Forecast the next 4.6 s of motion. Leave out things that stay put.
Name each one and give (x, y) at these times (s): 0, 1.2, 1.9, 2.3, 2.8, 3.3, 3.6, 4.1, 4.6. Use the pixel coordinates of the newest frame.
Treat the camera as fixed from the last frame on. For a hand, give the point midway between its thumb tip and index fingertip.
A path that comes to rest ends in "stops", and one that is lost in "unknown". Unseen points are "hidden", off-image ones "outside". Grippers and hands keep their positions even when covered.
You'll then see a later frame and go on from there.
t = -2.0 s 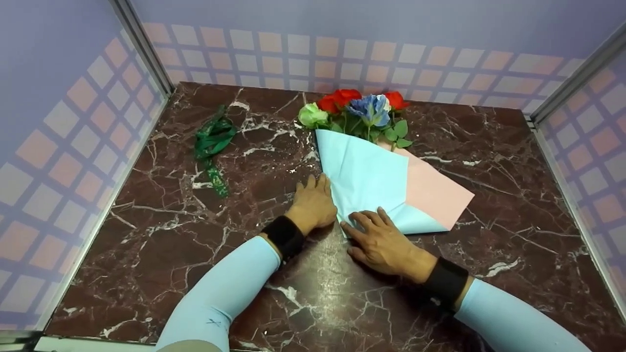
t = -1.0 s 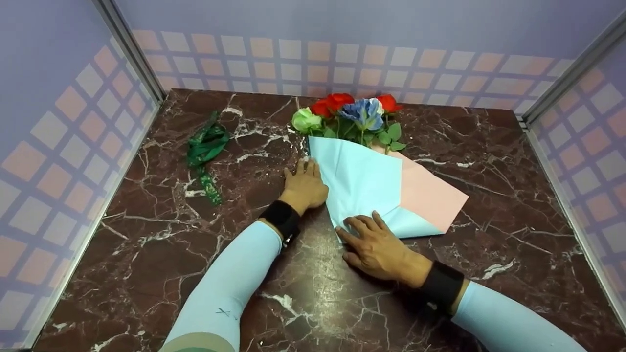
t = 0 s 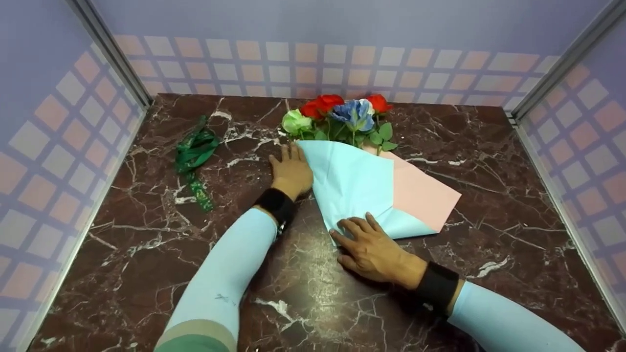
left hand: (302, 156) (326, 235) (313, 195) (304, 162) (304, 159) (338, 243) stops
right hand: (331, 240) (333, 244) (332, 245) (332, 246) (334, 243) (350, 238) (355, 239) (361, 235) (371, 225)

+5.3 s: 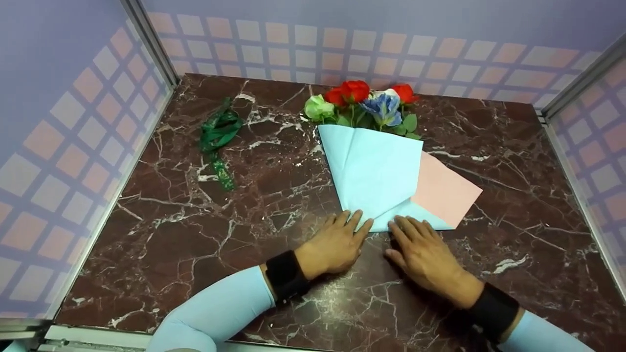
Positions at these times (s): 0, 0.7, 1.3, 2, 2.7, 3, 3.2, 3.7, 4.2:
left hand: (365, 231) (371, 233) (377, 219) (380, 214) (380, 214) (382, 214) (382, 214) (382, 215) (383, 193)
right hand: (388, 229) (395, 238) (463, 204) (452, 188) (441, 187) (405, 196) (402, 199) (397, 195) (399, 191)

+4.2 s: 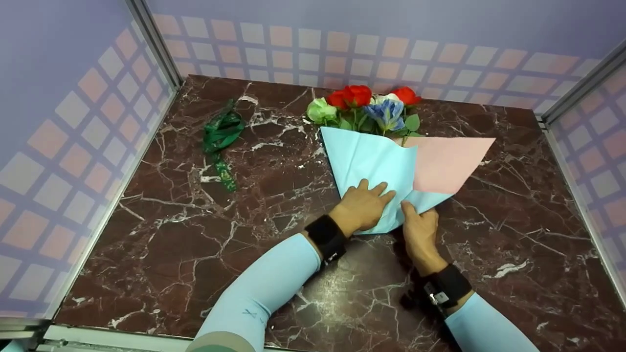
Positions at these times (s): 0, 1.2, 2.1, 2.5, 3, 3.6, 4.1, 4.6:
light blue and pink wrapping paper: (391, 176) (360, 168) (353, 177) (355, 178) (354, 178) stops
left hand: (385, 196) (332, 174) (314, 174) (315, 177) (313, 171) (366, 234) (346, 232) (377, 221)
right hand: (401, 195) (351, 191) (375, 217) (376, 214) (377, 217) stops

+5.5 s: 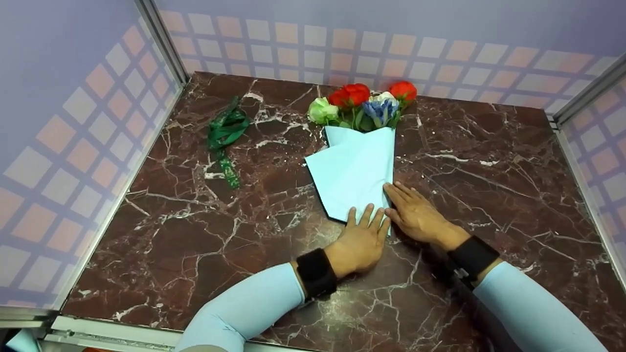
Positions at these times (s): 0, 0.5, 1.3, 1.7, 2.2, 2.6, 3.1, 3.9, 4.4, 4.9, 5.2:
left hand: (382, 227) (377, 233) (375, 234) (377, 233) (372, 237) (372, 237) (377, 232) (380, 230) (378, 232) stops
right hand: (383, 194) (382, 198) (381, 197) (381, 197) (387, 188) (386, 191) (391, 185) (385, 191) (383, 186) (384, 175) (386, 168)

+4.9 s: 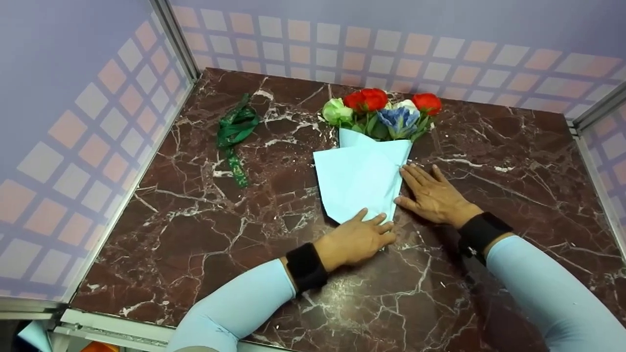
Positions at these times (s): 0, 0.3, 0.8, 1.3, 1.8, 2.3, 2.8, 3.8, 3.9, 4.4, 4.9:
left hand: (383, 237) (382, 238) (384, 238) (384, 238) (383, 237) (376, 228) (376, 240) (375, 249) stops
right hand: (394, 179) (396, 171) (398, 165) (398, 160) (404, 147) (396, 173) (387, 197) (386, 208) (386, 206) (394, 183) (389, 200)

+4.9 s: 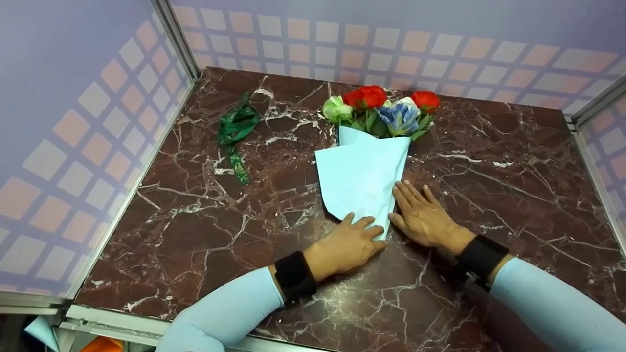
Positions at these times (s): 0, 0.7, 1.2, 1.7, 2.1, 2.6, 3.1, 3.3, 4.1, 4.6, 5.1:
light blue and pink wrapping paper: (362, 178) (362, 179) (362, 179) (362, 178) (370, 175) (370, 176) (369, 179) (370, 179) (370, 180) (371, 178) (400, 180)
bunch of artificial flowers: (380, 110) (379, 111) (379, 111) (379, 111) (378, 108) (378, 109) (379, 109) (380, 108) (378, 109) (379, 109) (404, 110)
left hand: (376, 243) (375, 243) (375, 243) (373, 245) (385, 237) (378, 240) (344, 229) (329, 221) (336, 196) (337, 196) (339, 202)

